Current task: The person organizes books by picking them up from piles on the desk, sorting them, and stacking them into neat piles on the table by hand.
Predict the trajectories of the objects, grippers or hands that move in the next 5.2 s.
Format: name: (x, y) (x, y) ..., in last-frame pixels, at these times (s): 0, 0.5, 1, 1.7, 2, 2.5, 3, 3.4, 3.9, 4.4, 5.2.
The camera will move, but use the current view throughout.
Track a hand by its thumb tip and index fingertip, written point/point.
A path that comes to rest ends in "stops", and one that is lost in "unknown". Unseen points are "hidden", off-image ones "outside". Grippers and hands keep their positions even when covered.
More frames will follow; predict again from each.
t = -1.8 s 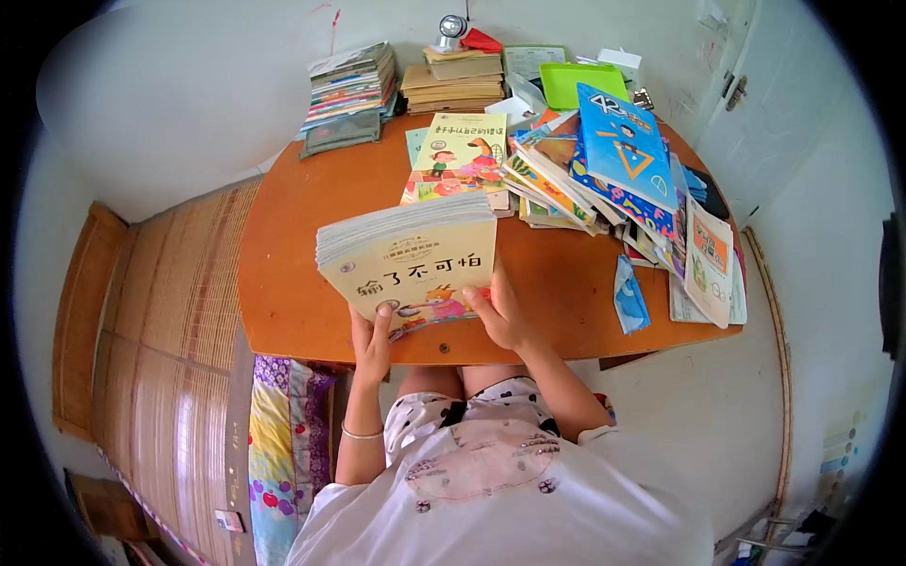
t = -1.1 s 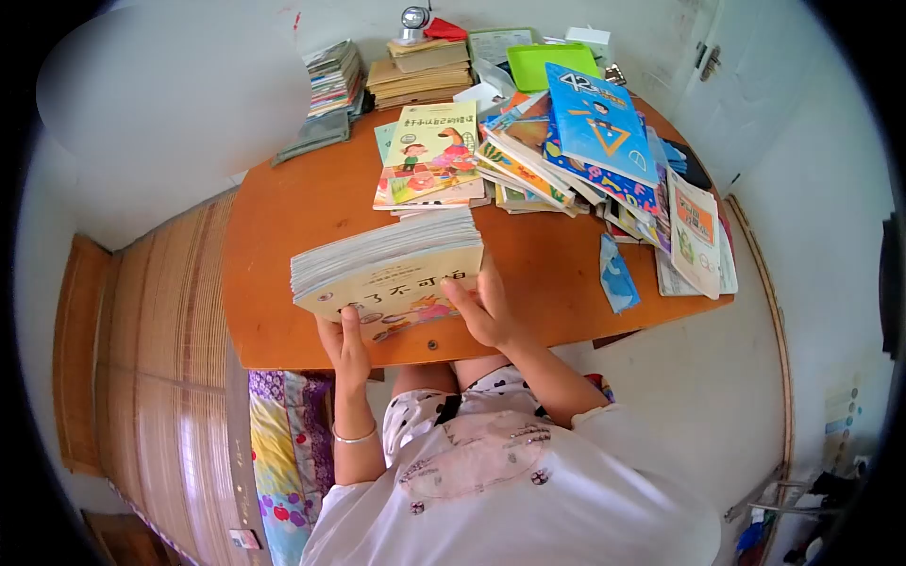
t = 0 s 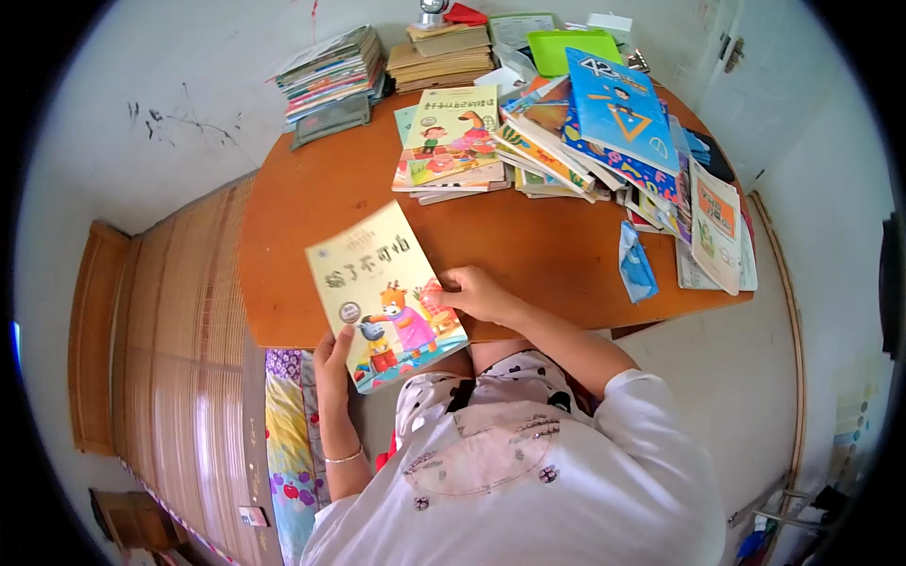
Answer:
stack of cream picture books with deer cover: (385, 297) (402, 284) (403, 288) (406, 311) (406, 311) (406, 311) (406, 311) (406, 311) hidden hidden hidden
yellow picture book with giraffe and monkey: (452, 134) (452, 134) (451, 135) (397, 209) (380, 289) (341, 312) hidden hidden hidden hidden hidden
mint green picture book with rabbit: (403, 123) (403, 123) (403, 123) (403, 123) (403, 123) (341, 259) (355, 271) (363, 246) (376, 292) (375, 293) (397, 294)
left hand: (347, 328)/(353, 323) (372, 313)/(365, 323) (370, 320)/(349, 329) (326, 279)/(358, 262) (344, 313)/(345, 289) (332, 311)/(348, 287) (357, 318)/(346, 283) (339, 309)/(329, 294) (355, 327)/(338, 309) (341, 313)/(320, 289) (367, 231)/(358, 244)
right hand: (428, 298)/(429, 295) (437, 287)/(457, 279) (431, 176)/(439, 155) (409, 246)/(404, 239) (428, 234)/(415, 199) (414, 298)/(392, 281) (432, 262)/(430, 242) (447, 257)/(443, 238) (445, 277)/(440, 257) (443, 281)/(443, 253) (391, 369)/(379, 352)

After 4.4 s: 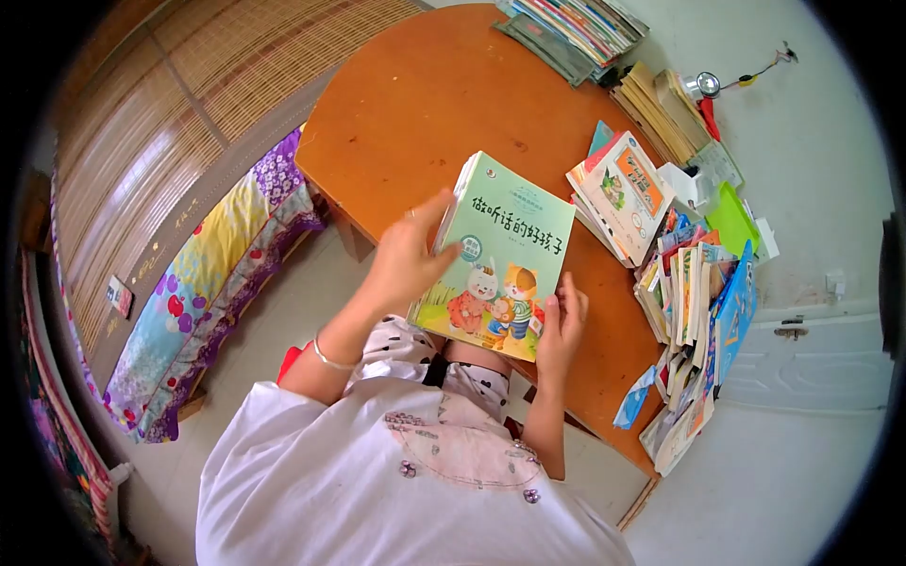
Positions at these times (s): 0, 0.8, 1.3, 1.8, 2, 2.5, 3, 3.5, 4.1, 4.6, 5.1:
white workbook with orange title panel: (626, 192) (626, 192) (635, 193) (588, 221) (520, 262) (507, 260) (504, 259) (454, 287) hidden hidden hidden
pink-red book with two schoolchildren: hidden hidden hidden (647, 203) (647, 203) (647, 203) (644, 195) (580, 271) (520, 258) stops
left hand: (446, 235)/(448, 191) (518, 179)/(495, 178) (517, 227)/(511, 198) (505, 241)/(500, 203) (469, 243)/(471, 217) (456, 242)/(448, 192) (457, 247)/(455, 202) (483, 232)/(496, 205) (461, 252)/(456, 208) (461, 260)/(454, 210) (489, 311)/(495, 253)
right hand: (548, 299)/(565, 276) (441, 331)/(451, 311) (607, 219)/(636, 202) (587, 288)/(590, 261) (505, 330)/(504, 306) (545, 295)/(574, 268) (604, 231)/(619, 214) (539, 360)/(544, 336) (552, 288)/(562, 267) (544, 285)/(570, 260) (619, 231)/(627, 212)

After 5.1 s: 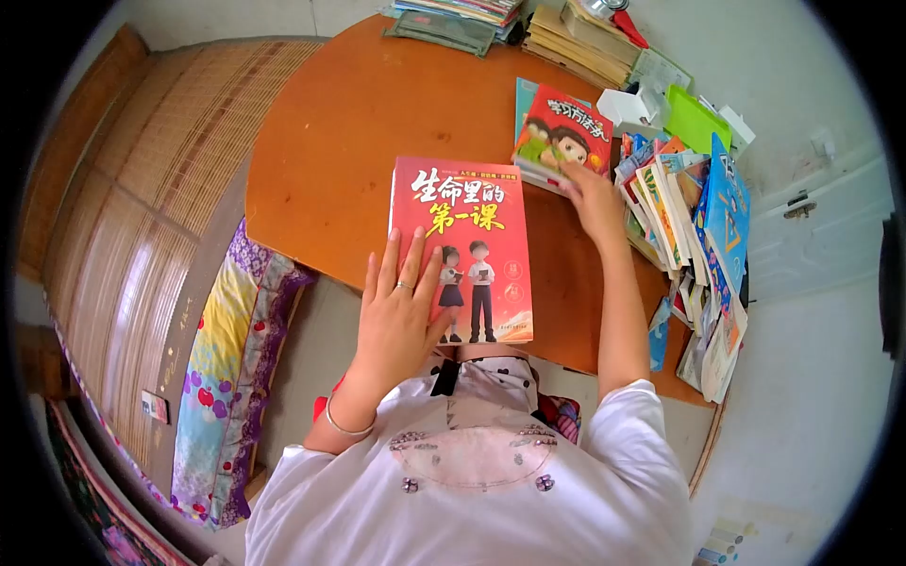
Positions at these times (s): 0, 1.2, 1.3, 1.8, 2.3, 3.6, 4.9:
red book with cartoon boy in green: (566, 139) (465, 254) (464, 253) (463, 251) (458, 254) hidden hidden
teal book with yellow illustration: (524, 99) (524, 99) (524, 99) (524, 99) (535, 136) (431, 259) hidden
white and red Literature of Classic book: hidden hidden hidden hidden hidden (534, 151) (453, 229)
left hand: (452, 309)/(436, 252) (420, 251)/(388, 201) (417, 252)/(387, 201) (418, 250)/(390, 201) (418, 245)/(390, 194) (423, 248)/(399, 190) (403, 279)/(395, 206)
right hand: (568, 178)/(569, 157) (517, 243)/(515, 226) (514, 244)/(515, 226) (510, 244)/(527, 234) (546, 180)/(546, 160) (514, 240)/(532, 207) (538, 287)/(561, 219)

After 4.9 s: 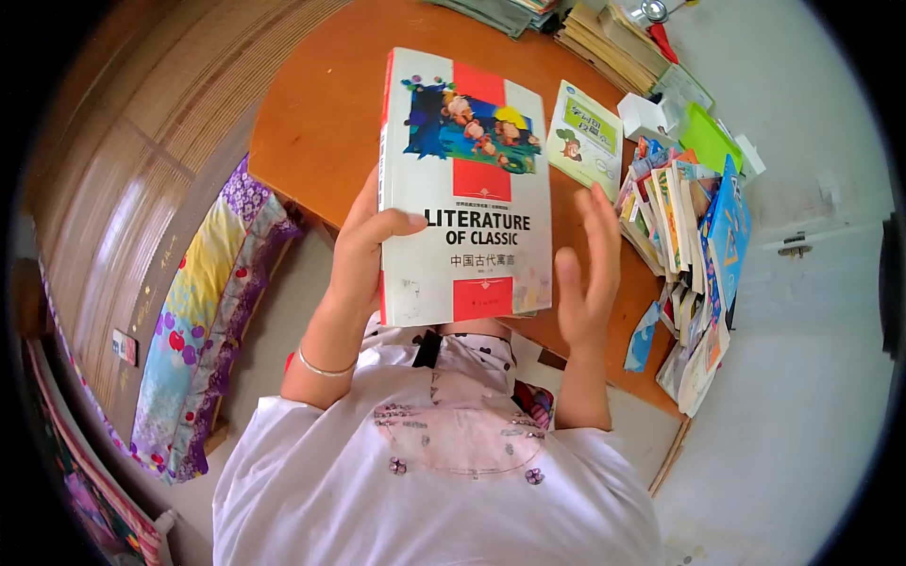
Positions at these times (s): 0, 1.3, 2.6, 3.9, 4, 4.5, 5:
white and red Literature of Classic book: (467, 191) (481, 208) hidden hidden hidden hidden hidden
pale green workbook with green title panel: (585, 136) (592, 110) (468, 205) (507, 214) (507, 214) hidden hidden
light blue book with 42 and triangle ruler: (728, 229) (728, 229) (728, 229) (645, 238) (539, 236) (483, 206) (482, 209)
left hand: (417, 224)/(418, 153) (443, 220)/(421, 143) (428, 206)/(416, 136) (490, 230)/(501, 177) (503, 250)/(501, 182) (439, 212)/(409, 131) (449, 221)/(418, 142)
right hand: (554, 255)/(583, 194) (577, 131)/(584, 126) (528, 220)/(549, 188) (584, 328)/(591, 313) (513, 355)/(517, 331) (542, 243)/(560, 211) (545, 249)/(562, 218)

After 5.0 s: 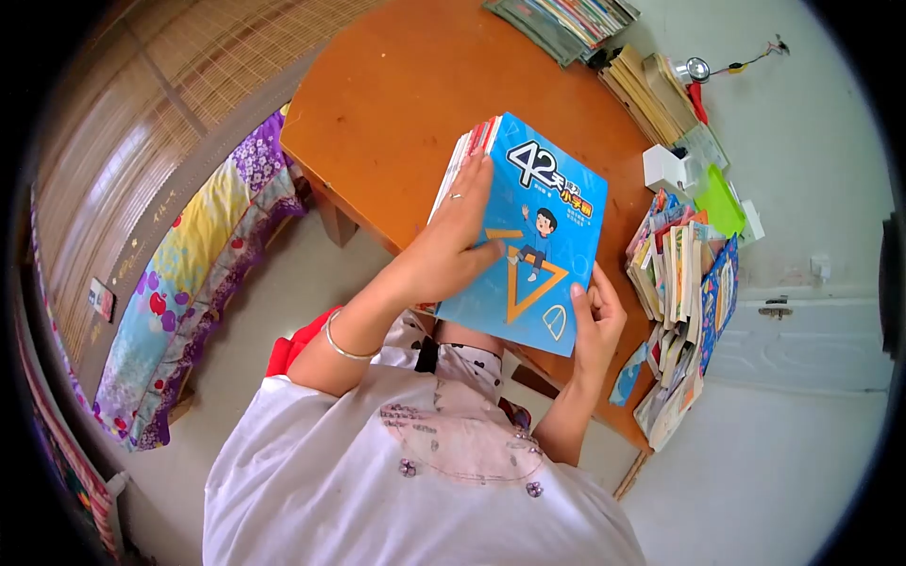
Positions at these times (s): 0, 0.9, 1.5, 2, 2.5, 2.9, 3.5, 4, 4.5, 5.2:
light blue book with 42 and triangle ruler: (527, 238) (537, 297) hidden hidden hidden (582, 305) (554, 289) (554, 290) (557, 294) (591, 349)
dark blue English Enlightenment alphabet book: (719, 304) (711, 298) (536, 243) (529, 247) (536, 244) (470, 189) (363, 127) (361, 136) stops
left hand: (499, 245)/(484, 159) (492, 309)/(519, 229) (479, 265)/(486, 199) (458, 343)/(496, 270) (473, 289)/(474, 229) (373, 220)/(382, 173) (290, 157)/(287, 126) (465, 281)/(465, 234) (469, 286)/(468, 239) (500, 381)/(494, 334)
right hand: (573, 285)/(591, 258) (695, 351)/(711, 324) (489, 359)/(499, 312) (546, 341)/(577, 291) (581, 338)/(605, 294) (578, 316)/(572, 285) (581, 317)/(571, 288) (580, 302)/(563, 283) (587, 304)/(571, 289) (590, 384)/(588, 350)

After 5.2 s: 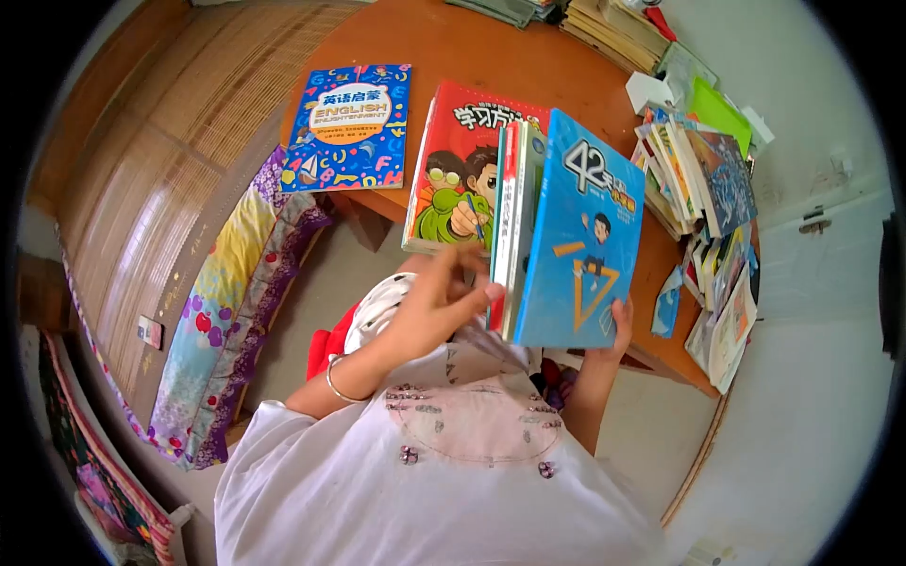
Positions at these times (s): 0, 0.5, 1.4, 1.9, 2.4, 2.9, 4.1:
white and red Literature of Classic book: (505, 226) (472, 242) (378, 112) (444, 52) (525, 67) (549, 65) (542, 125)
pale green workbook with green title panel: (527, 226) (492, 232) (470, 170) (546, 133) (562, 137) (560, 129) hidden
light blue book with 42 and triangle ruler: (580, 238) (565, 253) (573, 80) outside (576, 54) (578, 49) (571, 46)
left hand: (494, 291)/(486, 252) (487, 299)/(495, 240) (386, 192)/(397, 137) (414, 180)/(384, 57) (487, 124)/(456, 48) (476, 128)/(448, 66) (465, 104)/(441, 58)
right hand: (612, 300)/(605, 269) (616, 313)/(611, 277) (579, 206)/(535, 180) (602, 224)/(610, 173) (634, 179)/(637, 139) (614, 170)/(637, 145) (594, 166)/(604, 128)

